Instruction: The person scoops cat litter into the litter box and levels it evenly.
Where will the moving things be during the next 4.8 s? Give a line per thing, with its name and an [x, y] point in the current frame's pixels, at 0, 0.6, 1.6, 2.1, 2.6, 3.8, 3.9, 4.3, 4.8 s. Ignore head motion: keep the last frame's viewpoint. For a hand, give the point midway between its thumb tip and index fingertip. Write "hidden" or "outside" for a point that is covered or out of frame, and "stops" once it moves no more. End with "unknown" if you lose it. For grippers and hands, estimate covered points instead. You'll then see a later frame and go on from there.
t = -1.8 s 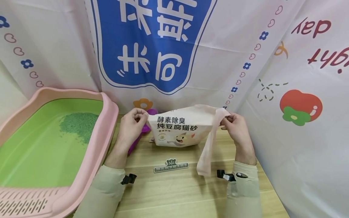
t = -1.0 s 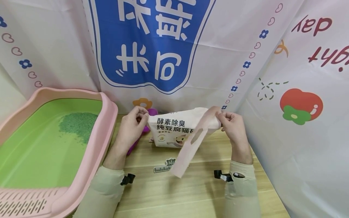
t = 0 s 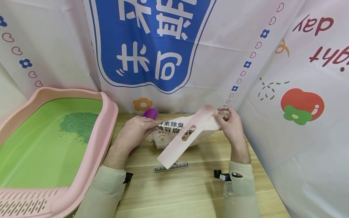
pale pink cat litter bag: [181, 131] [179, 126] [183, 128] [183, 126] [181, 120] [185, 126] [185, 127] [182, 125] [181, 129]
left hand: [156, 126] [149, 116] [154, 123] [152, 123] [149, 112] [156, 118] stops
right hand: [211, 111] [214, 114] [222, 114] [223, 112] [221, 105] [215, 105] [215, 107] [212, 111] [195, 121]

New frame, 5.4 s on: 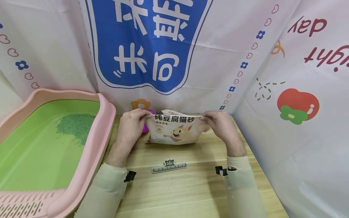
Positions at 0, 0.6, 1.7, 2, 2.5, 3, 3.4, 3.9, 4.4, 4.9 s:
long metal sealing clip: [169, 167] [169, 167] [169, 167] [170, 166] [172, 165] [174, 155] [175, 144] [172, 129] [169, 115] [168, 113]
left hand: [146, 115] [155, 120] [169, 160] [165, 163] [167, 163] [170, 154] [171, 144] [166, 128] [161, 115] [161, 111]

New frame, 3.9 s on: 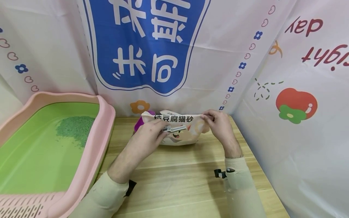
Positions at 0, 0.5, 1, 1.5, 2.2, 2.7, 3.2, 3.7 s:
pale pink cat litter bag: [176, 128] [175, 129] [175, 129] [175, 129] [176, 131] [178, 135] [178, 139] [178, 139]
long metal sealing clip: [171, 130] [168, 116] [167, 114] [169, 118] [170, 120] [173, 128] [172, 136] [173, 139]
left hand: [165, 129] [160, 117] [160, 112] [163, 114] [165, 115] [166, 126] [166, 134] [168, 137]
right hand: [196, 116] [196, 116] [196, 116] [196, 116] [195, 117] [194, 125] [192, 132] [193, 135]

